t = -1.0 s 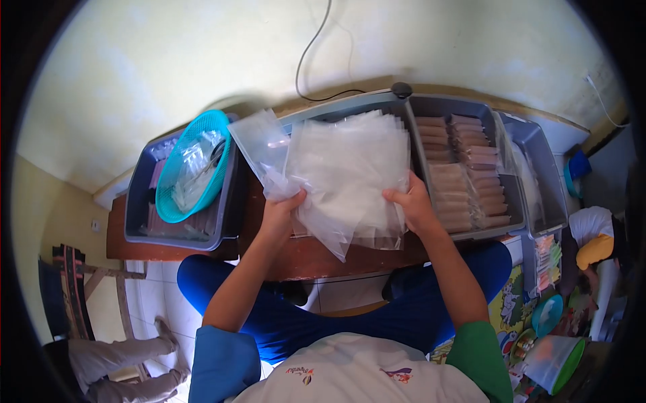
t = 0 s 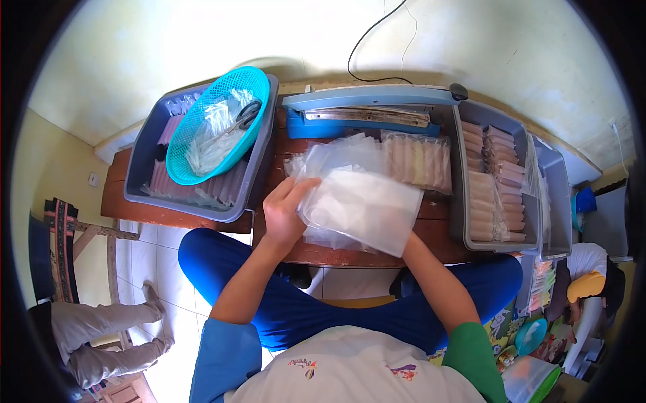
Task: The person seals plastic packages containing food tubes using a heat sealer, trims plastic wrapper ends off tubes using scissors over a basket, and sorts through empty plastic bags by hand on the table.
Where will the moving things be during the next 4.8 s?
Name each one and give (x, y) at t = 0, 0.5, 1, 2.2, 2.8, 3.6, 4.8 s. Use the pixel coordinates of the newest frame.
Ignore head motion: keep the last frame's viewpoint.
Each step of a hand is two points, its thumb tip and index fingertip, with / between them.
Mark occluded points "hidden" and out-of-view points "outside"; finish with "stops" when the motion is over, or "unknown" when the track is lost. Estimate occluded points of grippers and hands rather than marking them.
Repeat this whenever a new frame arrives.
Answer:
stack of clear plastic bags: (338, 171) (336, 122) (335, 197) (316, 189) stops
clear plastic bag with round sticker: (359, 210) (336, 205) (341, 191) (327, 182) (321, 182) (379, 168) (382, 175)
left hand: (316, 198)/(313, 180) (279, 179)/(269, 163) (307, 207)/(317, 191) (311, 211)/(300, 192) (306, 193)/(304, 186) (296, 155)/(298, 174) (342, 179)/(334, 151)
right hand: (367, 199)/(363, 185) (362, 165)/(354, 158) (369, 202)/(371, 192) (349, 196)/(357, 178) (336, 188)/(332, 172) (406, 142)/(397, 139) (408, 163)/(399, 159)

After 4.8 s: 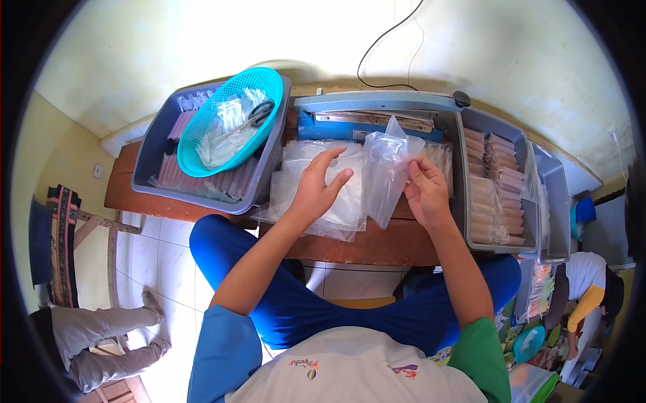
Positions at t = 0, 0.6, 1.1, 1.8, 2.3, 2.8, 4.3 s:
clear plastic bag with round sticker: (389, 173) (364, 203) (385, 185) (380, 179) (369, 178) (352, 175) (343, 172)
left hand: (351, 176)/(344, 150) (364, 182)/(363, 183) (356, 179)/(355, 178) (341, 174)/(342, 179) (333, 170)/(333, 161) (317, 189)/(318, 181) (312, 188)/(315, 177)
right hand: (413, 162)/(405, 158) (393, 191)/(390, 185) (406, 180)/(401, 180) (426, 174)/(422, 174) (410, 182)/(410, 167) (364, 133)/(360, 116) (381, 178)/(386, 159)

